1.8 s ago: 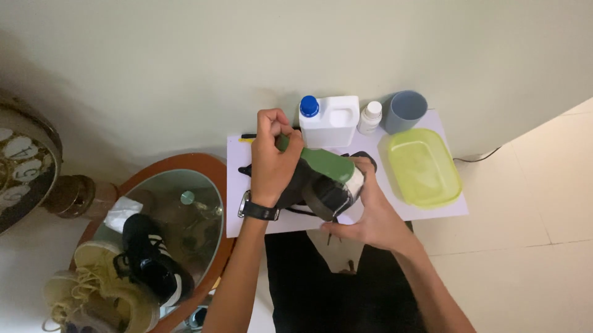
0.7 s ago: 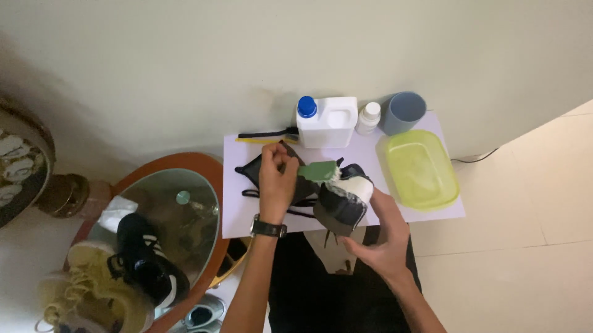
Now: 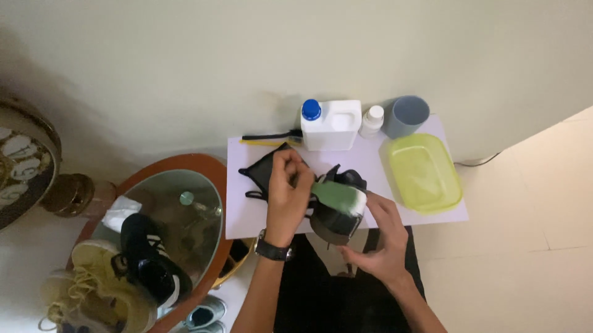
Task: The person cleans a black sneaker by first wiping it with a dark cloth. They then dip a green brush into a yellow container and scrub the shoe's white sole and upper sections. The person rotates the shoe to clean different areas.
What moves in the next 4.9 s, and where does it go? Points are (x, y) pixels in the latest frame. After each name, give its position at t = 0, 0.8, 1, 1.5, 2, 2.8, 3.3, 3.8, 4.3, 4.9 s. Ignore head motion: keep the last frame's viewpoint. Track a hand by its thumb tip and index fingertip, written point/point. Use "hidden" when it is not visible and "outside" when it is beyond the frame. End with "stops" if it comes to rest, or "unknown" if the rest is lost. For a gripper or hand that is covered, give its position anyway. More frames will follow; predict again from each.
green scrub brush: (335, 195) (300, 160) (303, 164) (316, 178) (326, 195) (325, 202) (323, 200) (321, 197) (323, 198) (312, 183)
black sneaker with white heel: (337, 211) (326, 186) (326, 190) (331, 199) (340, 207) (320, 212) (336, 218) (323, 213) (324, 214) (310, 201)
left hand: (306, 169)/(303, 163) (274, 152)/(273, 148) (276, 150)/(271, 143) (292, 163)/(288, 158) (303, 171)/(301, 169) (293, 170)/(293, 162) (353, 238)/(338, 183) (318, 171)/(326, 151) (330, 165)/(342, 157) (285, 146)/(295, 119)
right hand: (338, 241)/(364, 197) (326, 217)/(341, 167) (327, 222)/(343, 171) (338, 226)/(347, 181) (351, 235)/(358, 191) (327, 240)/(340, 193) (310, 227)/(332, 186) (300, 229)/(325, 179) (302, 232)/(329, 180) (310, 228)/(332, 182)

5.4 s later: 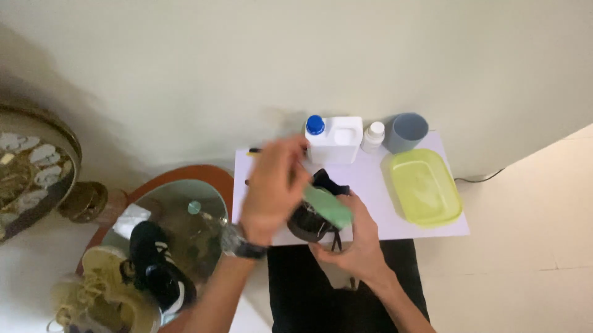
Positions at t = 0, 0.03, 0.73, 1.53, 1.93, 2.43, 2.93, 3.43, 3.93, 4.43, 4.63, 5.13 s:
green scrub brush: (323, 203) (316, 192) (336, 204) (310, 181) (330, 196) (330, 211) (333, 211) (316, 197) (312, 191) (316, 190) (323, 197) (327, 210)
black sneaker with white heel: (313, 216) (315, 213) (322, 214) (327, 210) (324, 217) (320, 224) (323, 222) (327, 216) (334, 215) (336, 214) (335, 218) (336, 221)
left hand: (293, 160)/(296, 137) (288, 157)/(288, 133) (309, 165)/(307, 146) (310, 171)/(282, 171) (336, 195)/(302, 178) (337, 200)/(309, 188) (335, 194)/(330, 191) (313, 187)/(293, 188) (307, 181)/(297, 197) (310, 182)/(302, 195) (317, 184)/(313, 197) (325, 195)/(316, 201)
right hand: (317, 242)/(337, 198) (318, 241)/(336, 199) (326, 242)/(348, 197) (328, 238)/(348, 198) (325, 242)/(346, 193) (320, 243)/(332, 202) (324, 243)/(340, 200) (328, 248)/(351, 200) (334, 246)/(357, 200) (337, 245)/(360, 201) (333, 251)/(358, 212) (338, 252)/(360, 205)

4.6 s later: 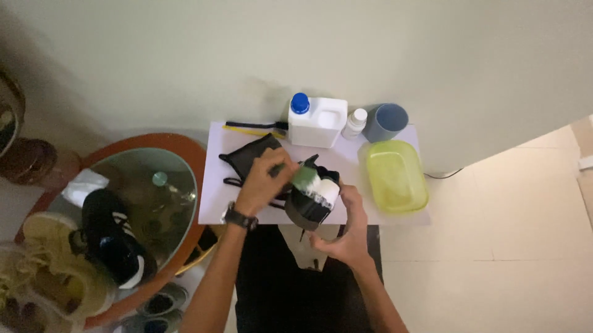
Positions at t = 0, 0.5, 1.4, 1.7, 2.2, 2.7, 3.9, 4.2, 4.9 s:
green scrub brush: (302, 177) (306, 190) (302, 186) (298, 184) (297, 175) (301, 183) (288, 176) (292, 180) (323, 196)
left hand: (298, 163)/(292, 176) (305, 174)/(295, 180) (300, 170)/(292, 184) (295, 170)/(286, 186) (290, 163)/(280, 180) (298, 170)/(290, 181) (283, 165)/(276, 181) (287, 167)/(281, 182) (325, 187)/(293, 181)
right hand: (308, 231)/(336, 195) (313, 232)/(339, 187) (314, 229)/(335, 186) (310, 227)/(337, 181) (316, 227)/(338, 184) (315, 231)/(335, 185) (315, 229)/(328, 190) stops

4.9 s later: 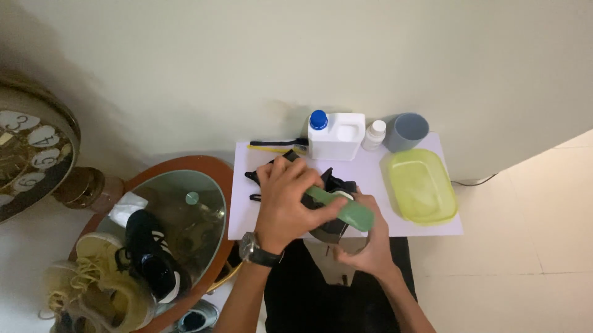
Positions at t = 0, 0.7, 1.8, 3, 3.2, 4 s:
green scrub brush: (344, 208) (345, 213) (342, 210) (313, 185) (341, 216) (313, 190)
left hand: (345, 200)/(315, 196) (352, 206)/(319, 192) (346, 202)/(310, 193) (318, 175)/(278, 170) (348, 212)/(314, 192) (314, 185)/(286, 180)

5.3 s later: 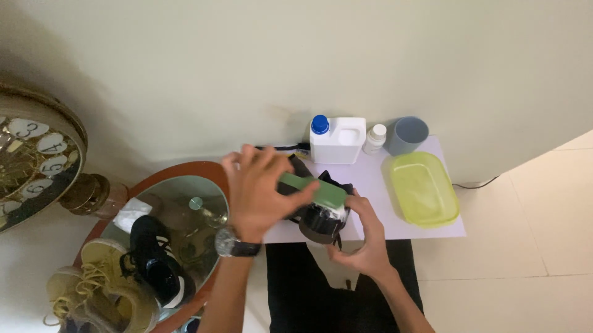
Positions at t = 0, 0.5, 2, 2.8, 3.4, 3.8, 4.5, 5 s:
green scrub brush: (319, 191) (346, 215) (329, 202) (341, 209) (322, 187) (311, 191) (330, 201) (328, 202)
left hand: (319, 185)/(288, 179) (352, 210)/(315, 196) (333, 199)/(299, 185) (348, 208)/(315, 188) (327, 184)/(294, 170) (310, 182)/(294, 189) (331, 188)/(317, 200) (328, 189)/(316, 200)
right hand: (329, 240)/(340, 202) (326, 242)/(338, 202) (328, 241)/(338, 201) (330, 241)/(346, 198) stops

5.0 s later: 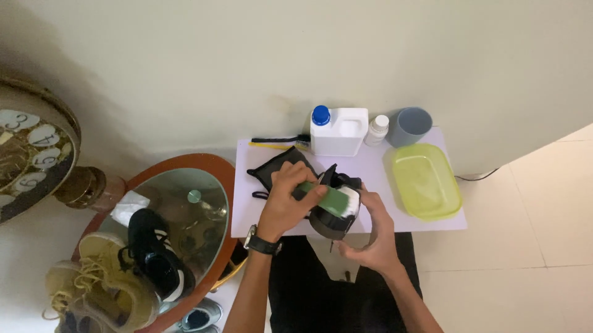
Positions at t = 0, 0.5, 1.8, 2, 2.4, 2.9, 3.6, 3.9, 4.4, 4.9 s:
green scrub brush: (327, 197) (317, 193) (331, 198) (308, 187) (326, 184) (344, 208) (348, 210) (337, 201) hidden hidden
black sneaker with white heel: (335, 210) (333, 208) (334, 210) (335, 208) (331, 211) (328, 212) (335, 195) (330, 211) (321, 182) (313, 191)
left hand: (328, 184)/(316, 195) (314, 182)/(311, 193) (329, 184)/(316, 192) (306, 178)/(296, 190) (328, 178)/(301, 174) (350, 202)/(316, 191) (330, 199)/(337, 198) (332, 180)/(317, 181) (338, 196)/(352, 187) (348, 197)/(366, 181)
right hand: (334, 237)/(350, 196) (339, 237)/(350, 196) (337, 239)/(351, 200) (339, 239)/(354, 194) (339, 237)/(349, 198) (331, 237)/(339, 201) (322, 235)/(334, 198) (323, 233)/(335, 194) (325, 220)/(335, 197) (324, 204)/(322, 201)

